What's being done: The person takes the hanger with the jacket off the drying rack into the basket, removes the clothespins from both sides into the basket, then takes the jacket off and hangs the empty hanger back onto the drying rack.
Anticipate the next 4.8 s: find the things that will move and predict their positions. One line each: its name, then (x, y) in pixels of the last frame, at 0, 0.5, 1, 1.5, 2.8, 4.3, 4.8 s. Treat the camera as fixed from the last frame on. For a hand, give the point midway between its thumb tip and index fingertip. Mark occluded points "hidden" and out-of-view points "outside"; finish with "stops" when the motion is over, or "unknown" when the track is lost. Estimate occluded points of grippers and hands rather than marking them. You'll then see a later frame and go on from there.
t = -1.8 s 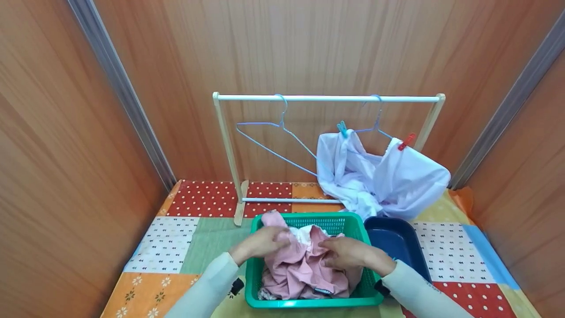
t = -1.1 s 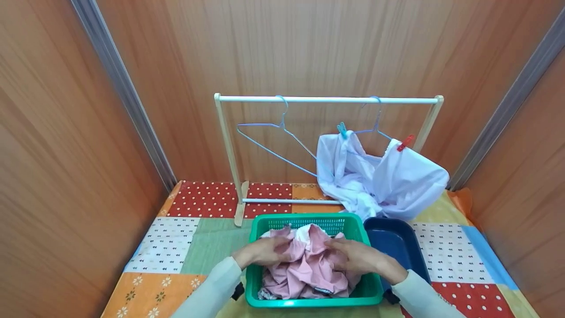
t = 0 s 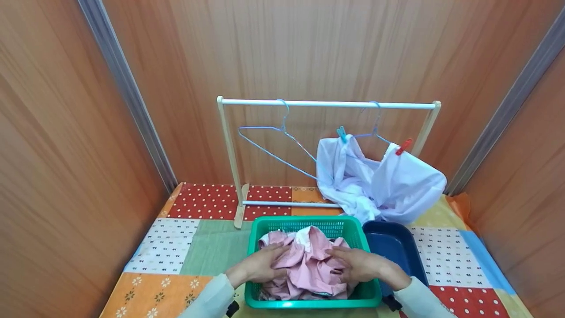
left hand: (286, 259) (253, 250) (247, 265) (248, 261) stops
right hand: (326, 266) (335, 253) (342, 243) (350, 238) (383, 202) (416, 166) (411, 169)

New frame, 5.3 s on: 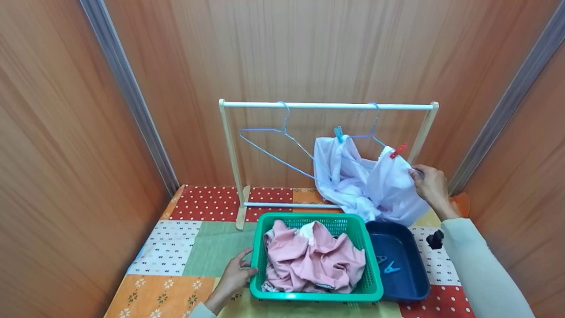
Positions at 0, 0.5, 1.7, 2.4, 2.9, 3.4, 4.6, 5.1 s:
white jacket: (370, 183) (370, 183) (367, 181) (360, 191) (358, 193) (352, 194) (342, 196) (327, 197)
light blue wire hanger: (371, 137) (373, 136) (375, 134) (365, 154) (358, 169) (350, 177) (328, 193) (315, 192)
red clothespin: (399, 151) (399, 151) (403, 152) (393, 172) (386, 184) (378, 191) (360, 201) (349, 199)
turquoise clothespin: (339, 134) (340, 134) (340, 129) (332, 150) (326, 162) (319, 172) (300, 188) (284, 189)
right hand: (407, 169) (410, 169) (412, 171) (403, 189) (397, 201) (389, 208) (374, 215) (364, 212)

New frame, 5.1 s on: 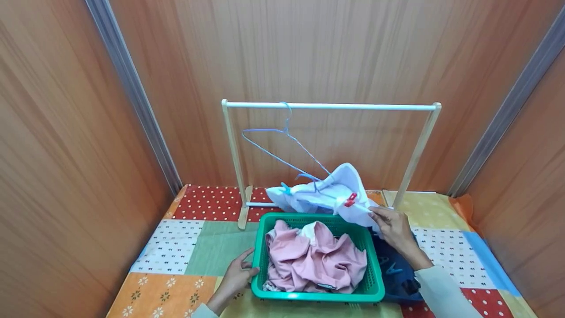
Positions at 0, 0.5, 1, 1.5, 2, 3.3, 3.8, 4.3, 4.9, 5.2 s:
white jacket: (328, 197) (315, 199) (308, 204) (312, 214) (314, 219) stops
light blue wire hanger: (316, 193) (303, 198) (301, 204) (312, 210) (314, 215) (315, 224) stops
red clothespin: (350, 200) (339, 204) (340, 208) (346, 214) (345, 219) (346, 226) stops
turquoise clothespin: (286, 189) (269, 197) (261, 205) (270, 215) (274, 223) (276, 230) stops
left hand: (252, 260) (252, 259) (252, 259) (252, 260) (252, 261) (240, 246) (255, 236) (262, 236) stops
right hand: (365, 212) (354, 214) (354, 219) (358, 227) (356, 231) (355, 238) (355, 237) (354, 238) (354, 237) (354, 233)

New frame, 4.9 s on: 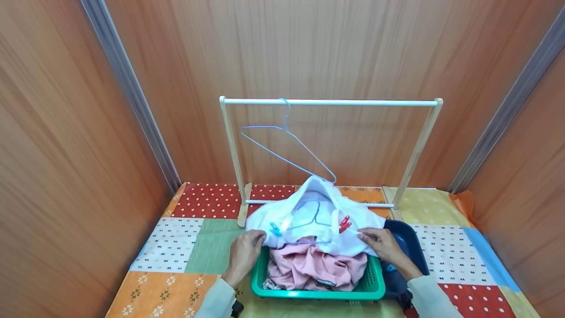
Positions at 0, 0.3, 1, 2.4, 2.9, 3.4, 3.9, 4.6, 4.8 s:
red clothespin: (344, 224) (344, 224) (345, 223) (359, 215) (388, 219) (400, 235) (386, 251) stops
right hand: (354, 235) (355, 230) (343, 220) (360, 214) (385, 217) (393, 235) (394, 237) (373, 224) (359, 226)

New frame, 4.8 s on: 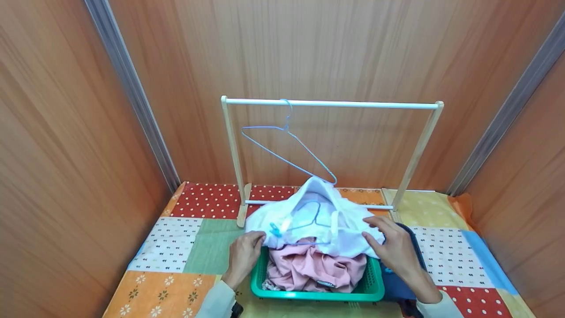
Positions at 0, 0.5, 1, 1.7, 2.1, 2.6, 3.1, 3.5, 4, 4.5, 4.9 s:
turquoise clothespin: (275, 231) (275, 231) (275, 231) (275, 231) (274, 227) (275, 228) (274, 228) (275, 228) (297, 229) (337, 224) (370, 224)
right hand: (359, 228) (319, 237) (290, 236) (267, 227) (266, 227) (265, 229) (264, 229) (265, 228) (289, 229) (328, 224) (363, 224)

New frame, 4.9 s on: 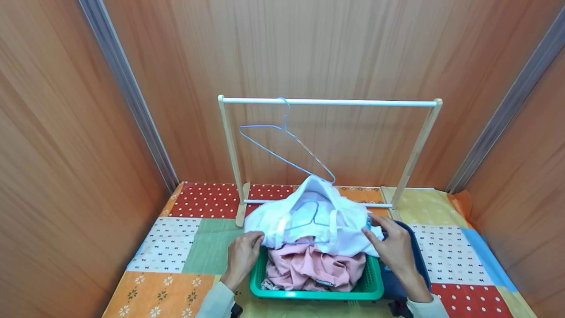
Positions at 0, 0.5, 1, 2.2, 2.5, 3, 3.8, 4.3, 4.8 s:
turquoise clothespin: (369, 223) (394, 231) (403, 242) hidden hidden hidden hidden hidden hidden
right hand: (362, 222) (388, 229) (398, 239) (376, 227) (363, 226) (339, 226) (322, 226) (326, 228) (342, 231)

